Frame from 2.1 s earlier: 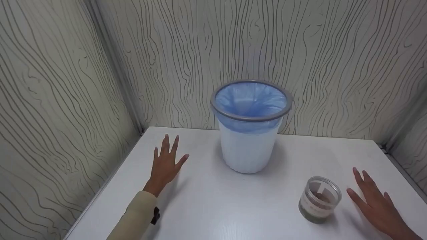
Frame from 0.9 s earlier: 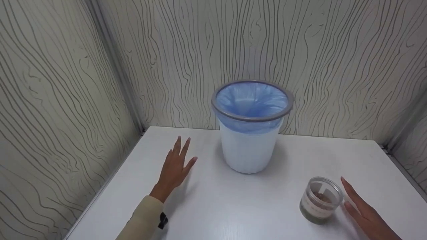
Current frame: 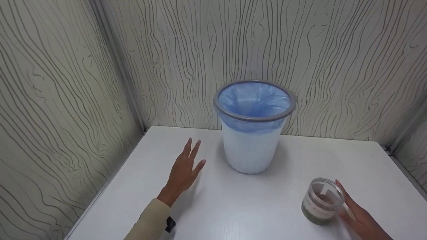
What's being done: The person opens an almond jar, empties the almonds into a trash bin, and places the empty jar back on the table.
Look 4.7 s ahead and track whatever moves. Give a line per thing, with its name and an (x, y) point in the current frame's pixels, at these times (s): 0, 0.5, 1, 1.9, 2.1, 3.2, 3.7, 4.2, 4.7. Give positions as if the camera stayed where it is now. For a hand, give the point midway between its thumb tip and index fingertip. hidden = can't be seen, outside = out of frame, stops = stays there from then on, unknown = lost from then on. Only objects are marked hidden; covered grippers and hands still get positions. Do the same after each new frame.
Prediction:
clear almond jar: (322, 203) (322, 203) (322, 202) (322, 203) (321, 202) (317, 200) (314, 199) (312, 198) (310, 197)
clear round jar lid: (327, 192) (327, 192) (327, 192) (327, 192) (327, 192) (319, 189) (315, 188) (313, 188) (310, 187)
left hand: (208, 156) (214, 158) (215, 159) (216, 159) (217, 160) (219, 162) (223, 164) (228, 167) (232, 170)
right hand: (341, 199) (338, 200) (333, 201) (329, 205) (328, 205) (321, 201) (319, 201) (316, 200) (314, 200)

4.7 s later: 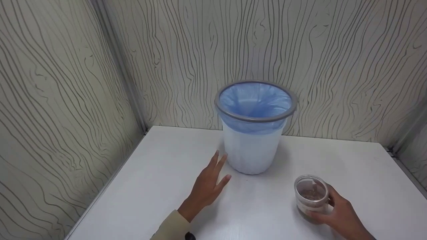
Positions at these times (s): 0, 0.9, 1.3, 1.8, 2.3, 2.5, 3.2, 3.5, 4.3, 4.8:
clear almond jar: (311, 198) (308, 197) (307, 196) (306, 194) (305, 192) (305, 191) (304, 188) (303, 187) (299, 186) (297, 185)
clear round jar lid: (311, 188) (306, 188) (304, 186) (302, 185) (301, 184) (302, 183) (300, 182) (298, 180) (295, 180) (292, 179)
right hand: (315, 201) (310, 200) (309, 199) (309, 198) (310, 196) (311, 196) (310, 194) (308, 192) (305, 191) (303, 190)

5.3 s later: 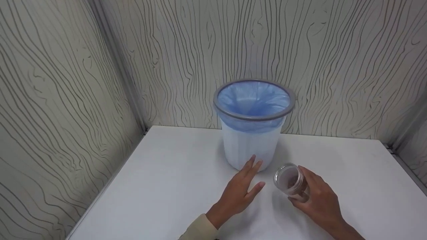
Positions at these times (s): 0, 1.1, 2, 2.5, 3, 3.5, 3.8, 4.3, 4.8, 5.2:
clear almond jar: (293, 183) (288, 183) (287, 182) (286, 181) (284, 178) stops
clear round jar lid: (288, 177) (283, 177) (280, 177) (279, 176) (276, 172) stops
left hand: (268, 177) (277, 181) (287, 185) (286, 185) (284, 180) (283, 178) stops
right hand: (298, 188) (294, 189) (290, 187) (288, 186) (287, 182) stops

